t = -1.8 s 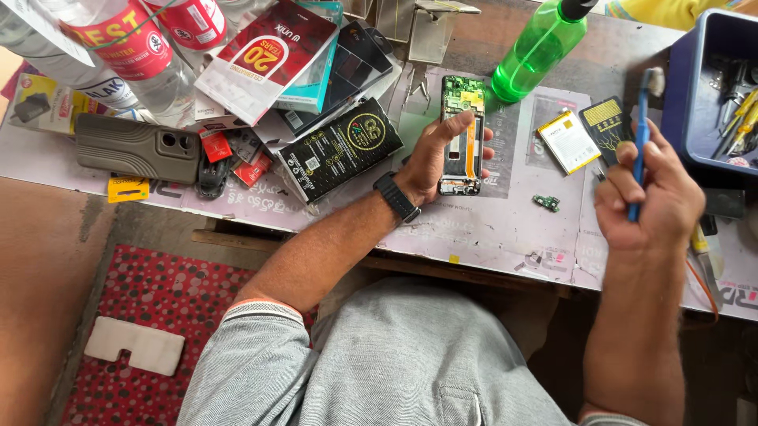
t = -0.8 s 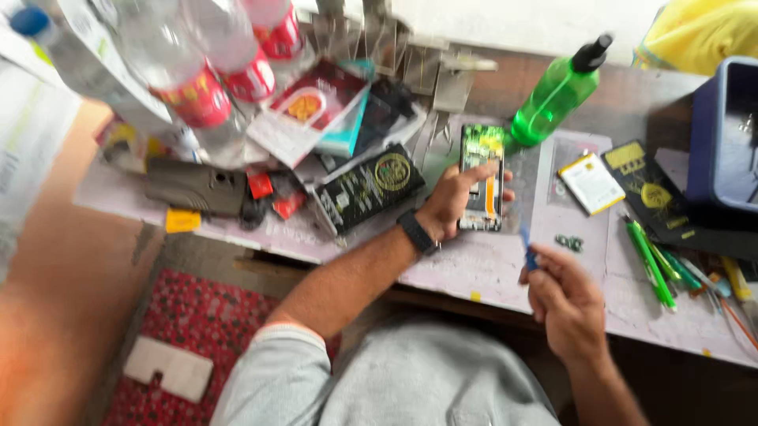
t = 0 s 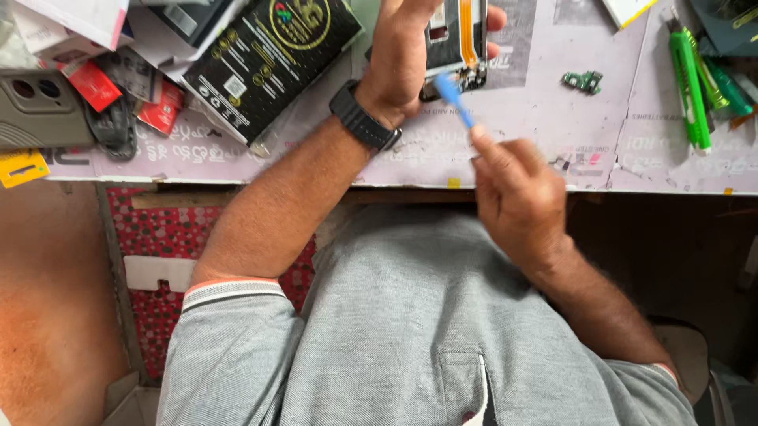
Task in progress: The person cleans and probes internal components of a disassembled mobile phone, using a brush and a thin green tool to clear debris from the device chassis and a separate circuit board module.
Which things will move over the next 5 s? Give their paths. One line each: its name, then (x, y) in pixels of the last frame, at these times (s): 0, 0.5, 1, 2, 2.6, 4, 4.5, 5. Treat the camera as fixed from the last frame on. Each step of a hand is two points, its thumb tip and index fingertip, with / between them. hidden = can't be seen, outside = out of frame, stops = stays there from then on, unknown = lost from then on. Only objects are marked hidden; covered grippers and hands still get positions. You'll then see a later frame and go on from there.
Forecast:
disassembled phone chassis: (457, 30) (458, 25) (459, 16) (457, 30) (450, 33) (458, 25) (451, 16) (451, 13)
blue toothbrush: (476, 134) (474, 129) (485, 126) (510, 125) (474, 151) (462, 146) (468, 141) (456, 151)
right hand: (482, 158)/(479, 124) (479, 158)/(476, 123) (479, 155)/(477, 122) (511, 148)/(516, 117) (480, 166)/(478, 139) (470, 170)/(471, 140) (476, 167)/(477, 133) (470, 170)/(468, 136)

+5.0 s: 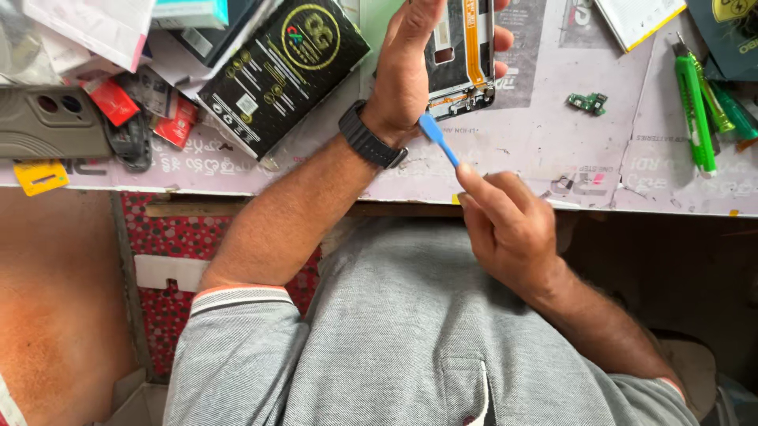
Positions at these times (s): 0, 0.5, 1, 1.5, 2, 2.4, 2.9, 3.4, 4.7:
blue toothbrush: (462, 172) (468, 170) (512, 160) (491, 165) (492, 159) (475, 196) (520, 153) (520, 153) (543, 153)
right hand: (476, 190)/(475, 159) (478, 191)/(475, 163) (505, 184)/(512, 156) (496, 192)/(498, 161) (491, 190)/(490, 161) (486, 205)/(482, 182) (515, 181)/(522, 154) (523, 181)/(530, 152) (528, 183)/(538, 158)

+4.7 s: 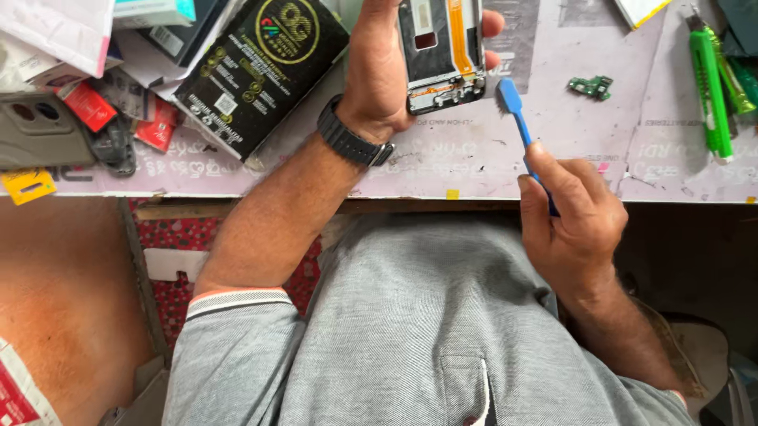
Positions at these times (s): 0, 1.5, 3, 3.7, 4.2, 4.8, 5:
disassembled phone chassis: (443, 35) (427, 38) (443, 36) (470, 36) (459, 37) (441, 34) (436, 35)
blue toothbrush: (528, 147) (541, 136) (555, 110) (555, 125) stops
green utility knife: (709, 92) (709, 92) (709, 92) (553, 227) (536, 265) (550, 204) (551, 203)
left hand: outside outside outside outside outside (421, 8)/outside (419, 9)/outside
right hand: (515, 176)/(524, 151) (530, 164)/(550, 133) (571, 127)/(587, 109) (559, 215)/(564, 192) (500, 221)/(518, 208) (512, 179)/(541, 160) (511, 180)/(541, 161)

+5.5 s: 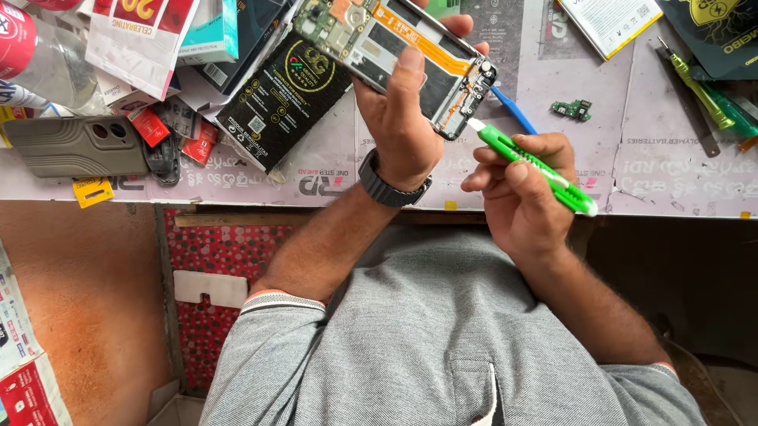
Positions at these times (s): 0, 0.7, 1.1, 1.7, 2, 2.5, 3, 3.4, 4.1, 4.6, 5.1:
disassembled phone chassis: (397, 56) (412, 63) (427, 67) (422, 66) (422, 68) (421, 68) (427, 72) (426, 72) (437, 82) stops
green utility knife: (535, 169) (543, 172) (536, 195) (532, 199) (529, 204) (536, 202) (534, 203) (528, 203) (515, 210) (508, 209) (505, 217)
left hand: (412, 54)/(419, 19) (411, 51)/(425, 21) (407, 47)/(428, 20) (412, 51)/(425, 20) (411, 50)/(427, 22) (411, 53)/(427, 26) (409, 54)/(433, 30) (410, 54)/(435, 33) (415, 57)/(443, 46) (409, 59)/(441, 47) (418, 73)/(449, 47)
right hand: (521, 169)/(524, 148) (526, 171)/(529, 153) (509, 184)/(524, 160) (496, 183)/(517, 166) (496, 184)/(517, 166) (499, 184)/(518, 166) (497, 183)/(516, 167) (493, 187)/(513, 168) (479, 186)/(502, 176) (478, 183)/(491, 169) (477, 187)/(482, 170)

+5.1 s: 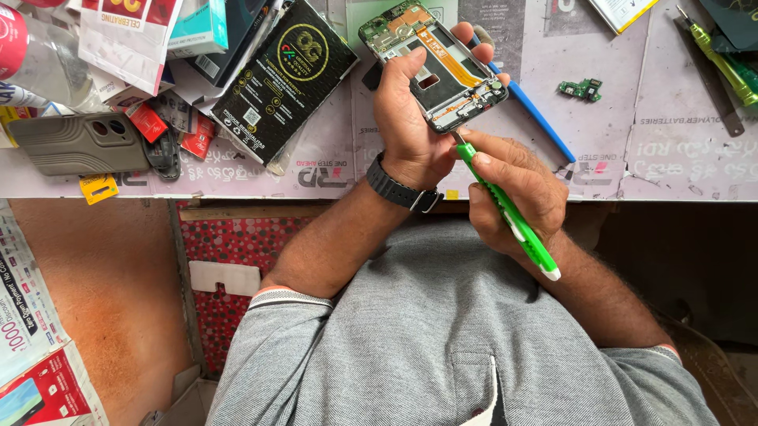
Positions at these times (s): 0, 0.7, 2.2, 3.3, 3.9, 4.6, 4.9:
disassembled phone chassis: (432, 66) (432, 66) (434, 69) (424, 65) (423, 71) (408, 79) (387, 94)
green utility knife: (507, 208) (510, 206) (515, 206) (522, 217) (533, 223) (554, 217) (544, 185)
left hand: (415, 55)/(448, 24) (419, 64)/(448, 27) (419, 62)/(450, 30) (420, 59)/(442, 22) (447, 83)/(461, 60) (452, 103)/(456, 62) (450, 142)/(412, 53)
right hand: (479, 175)/(482, 158) (481, 169)/(484, 156) (487, 170)/(492, 156) (494, 181)/(505, 162) (502, 194)/(514, 177) (520, 200)/(528, 166) (496, 168)/(513, 149)

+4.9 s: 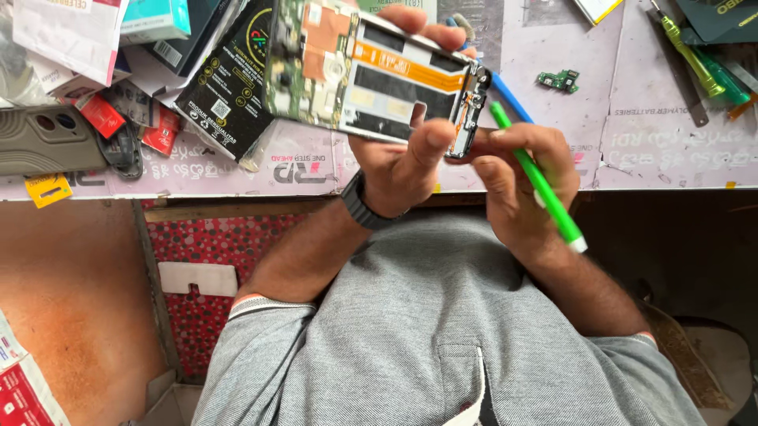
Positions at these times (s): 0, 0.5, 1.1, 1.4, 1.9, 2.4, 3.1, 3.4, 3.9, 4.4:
disassembled phone chassis: (379, 78) (439, 111) (418, 136) (409, 129) (412, 143) (424, 159) (432, 169) stops
green utility knife: (535, 175) (641, 107) (560, 50) (599, 76) (545, 138) (506, 155) (496, 165) (491, 163) (485, 164) (484, 163)
left hand: (446, 130)/(405, 35) (423, 182)/(431, 137) (387, 78)/(473, 91) (375, 91)/(423, 41) (384, 107)/(430, 63) (394, 125)/(432, 73) (409, 132)/(440, 84) (408, 133)/(443, 82) stops
right hand: (487, 159)/(503, 139) (565, 95)/(584, 82) (490, 62)/(495, 50) (555, 56)/(540, 29) (511, 115)/(517, 94) (481, 136)/(495, 121) (481, 152)/(490, 143) (472, 158)/(479, 145) (468, 162)/(470, 149) (465, 162)/(469, 148)

